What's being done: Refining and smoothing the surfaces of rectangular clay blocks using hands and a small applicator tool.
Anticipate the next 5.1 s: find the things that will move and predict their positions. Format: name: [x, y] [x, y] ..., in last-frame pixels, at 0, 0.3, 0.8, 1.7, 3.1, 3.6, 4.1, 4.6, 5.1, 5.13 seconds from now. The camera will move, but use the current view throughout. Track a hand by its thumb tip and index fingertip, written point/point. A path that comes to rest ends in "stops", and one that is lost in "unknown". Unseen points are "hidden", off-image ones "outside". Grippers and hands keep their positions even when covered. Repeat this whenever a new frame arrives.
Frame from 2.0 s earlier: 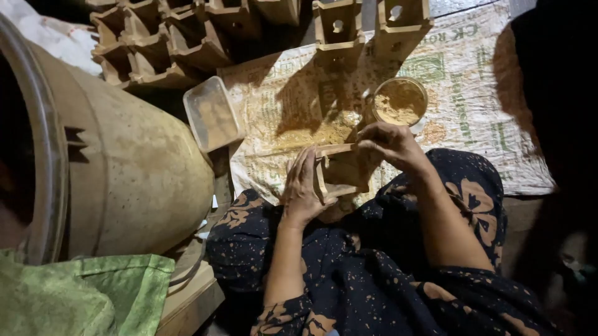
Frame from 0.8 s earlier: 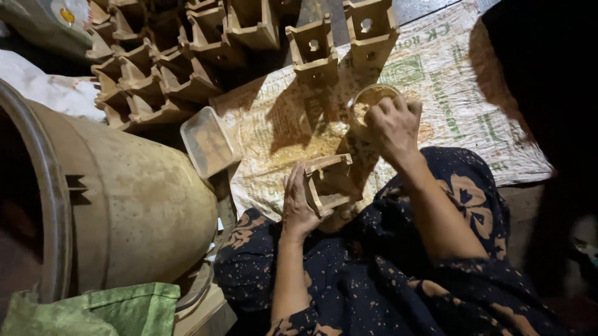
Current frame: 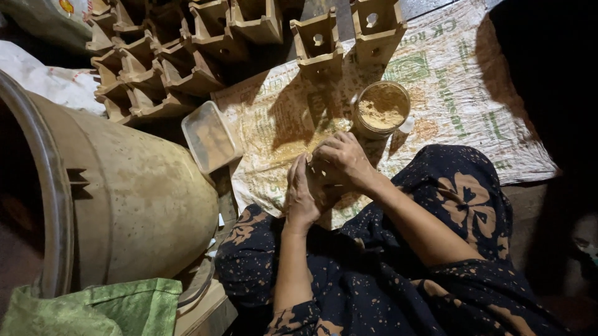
hollow rectangular clay block: [327, 181] [329, 182] [328, 178] [290, 183] [298, 169] [304, 166] [308, 164] [306, 163] [302, 159] [303, 159]
left hand: [336, 193]/[307, 154] [331, 195]/[308, 155] [335, 196]/[301, 157] [311, 197]/[260, 173] [315, 189]/[268, 156] [315, 192]/[272, 157] [322, 188]/[275, 151] [319, 187]/[272, 151] [316, 174]/[279, 145] [314, 174]/[279, 146]
right hand: [319, 161]/[323, 156] [319, 157]/[321, 154] [337, 133]/[335, 128] [392, 113]/[390, 107] [340, 174]/[334, 170] [341, 172]/[333, 166] [388, 117]/[387, 128] [383, 102]/[391, 101] [313, 179]/[317, 177] [312, 179]/[316, 178]

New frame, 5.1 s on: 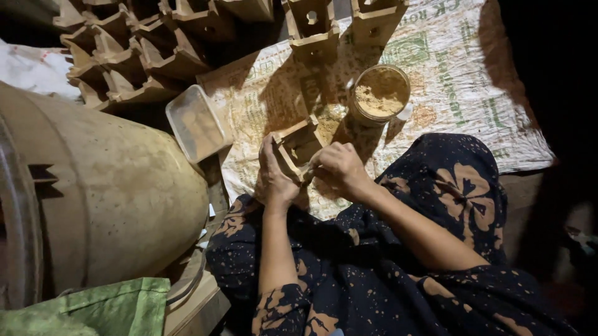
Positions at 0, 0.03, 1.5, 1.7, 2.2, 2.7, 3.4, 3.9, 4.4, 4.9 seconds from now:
small white applicator bottle: [405, 112] [405, 112] [405, 112] [405, 112] [405, 112] [405, 112] [405, 112] [405, 112] [407, 115] [438, 112]
left hand: [314, 164]/[274, 133] [312, 164]/[274, 134] [323, 177]/[278, 133] [321, 176]/[279, 133] [321, 170]/[279, 137] [317, 172]/[278, 135] [314, 170]/[276, 137] [318, 181]/[276, 136] stops
right hand: [311, 170]/[315, 168] [310, 170]/[314, 169] [380, 102]/[381, 103] [388, 98]/[390, 106] [322, 158]/[322, 156] [302, 178]/[312, 173] [299, 172]/[302, 162] [357, 124]/[358, 122] [401, 129]/[407, 106] [423, 114]/[430, 105]

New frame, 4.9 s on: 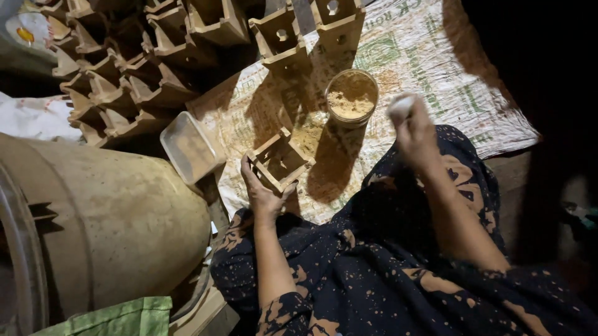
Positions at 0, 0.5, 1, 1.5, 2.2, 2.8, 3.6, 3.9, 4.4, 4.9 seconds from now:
hollow rectangular clay block: [279, 161] [289, 170] stops
small white applicator bottle: [402, 107] [340, 166] [339, 168] stops
left hand: [301, 185]/[250, 154] [307, 187]/[258, 159] stops
right hand: [390, 111]/[395, 101] [346, 168]/[346, 159] [346, 169]/[345, 164] stops

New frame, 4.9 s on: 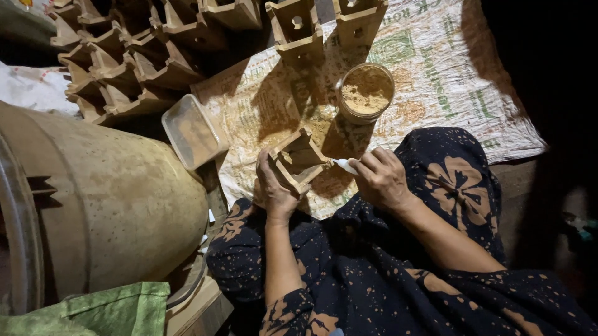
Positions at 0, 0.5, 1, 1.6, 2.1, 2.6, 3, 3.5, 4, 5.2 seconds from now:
small white applicator bottle: [347, 165] [347, 165] [347, 163] [338, 123] [329, 131] [324, 134] [324, 134] [330, 131] [309, 152] [307, 154]
left hand: [315, 181]/[270, 148] [313, 177]/[270, 149] [314, 179]/[270, 150] [312, 176]/[267, 145] [313, 180]/[267, 146] [314, 179]/[267, 148] [315, 182]/[268, 147] [316, 181]/[268, 149] [308, 174]/[281, 146] [298, 168]/[281, 143]
right hand: [355, 165]/[353, 163] [356, 163]/[354, 163] [357, 162]/[353, 161] [348, 131]/[347, 118] [331, 136]/[335, 127] [328, 140]/[332, 131] [325, 141]/[331, 132] [330, 135]/[334, 129] [315, 148]/[317, 145] [322, 146]/[316, 152]

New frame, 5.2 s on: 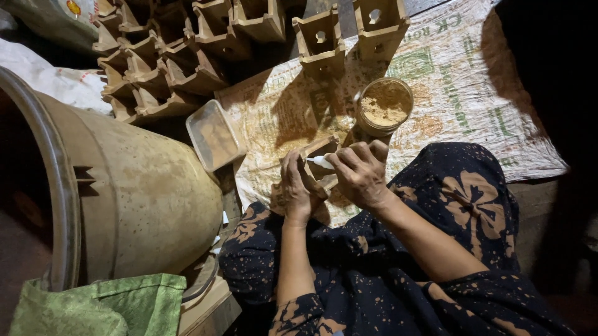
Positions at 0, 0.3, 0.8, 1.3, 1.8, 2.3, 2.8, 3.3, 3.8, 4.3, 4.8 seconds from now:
hollow rectangular clay block: [320, 170] [319, 169] [306, 156] [306, 154] [305, 152] [301, 153] [310, 160] [318, 182] [317, 182] [312, 178] [253, 108]
small white applicator bottle: [323, 161] [325, 160] [331, 164] [323, 175] [321, 175] [423, 110] [389, 120] [336, 154] [330, 156] [343, 148] [426, 96]
left hand: [312, 176]/[298, 151] [319, 180]/[296, 152] [326, 183]/[286, 144] [332, 182]/[283, 141] [328, 180]/[281, 142] [316, 179]/[269, 141] [318, 184]/[287, 142] [319, 209]/[299, 163] [321, 209]/[300, 165] [313, 203]/[288, 160] [274, 134]/[230, 128]
right hand: [339, 154]/[332, 161] [335, 155]/[334, 158] [339, 162]/[339, 155] [329, 171]/[333, 168] [333, 171]/[333, 168] [413, 115]/[427, 106] [386, 129]/[398, 117] [343, 151]/[343, 148] [342, 154]/[340, 151] [356, 149]/[353, 141] [414, 100]/[429, 88]

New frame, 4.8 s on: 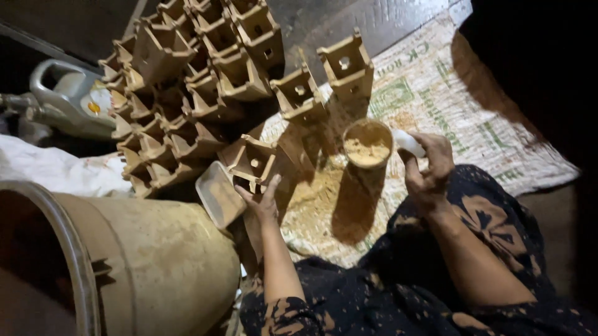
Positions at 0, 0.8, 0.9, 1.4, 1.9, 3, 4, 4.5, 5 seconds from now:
hollow rectangular clay block: [255, 164] [262, 119] [262, 120] [269, 118] [264, 112] stops
small white applicator bottle: [408, 143] [410, 129] [410, 129] [413, 131] [415, 131] [407, 122] [413, 130] [419, 134] hidden
hollow rectangular clay block: [161, 52] [161, 52] [161, 52] [161, 52] [161, 52] [161, 52] [152, 82] [196, 117] [279, 196]
left hand: [278, 185]/[237, 185] [292, 136]/[253, 150] [293, 136]/[255, 150] [293, 142]/[271, 148] [222, 163]/[211, 162] [179, 67]/[170, 34] [129, 71]/[124, 80] [166, 131]/[158, 137] [259, 215]/[256, 214]
right hand: [397, 148]/[409, 135] [401, 132]/[416, 121] [400, 132]/[415, 121] [404, 132]/[420, 123] [410, 137]/[425, 124] [400, 129]/[414, 119] [407, 138]/[418, 124] [418, 145]/[422, 126] [357, 73]/[352, 65]

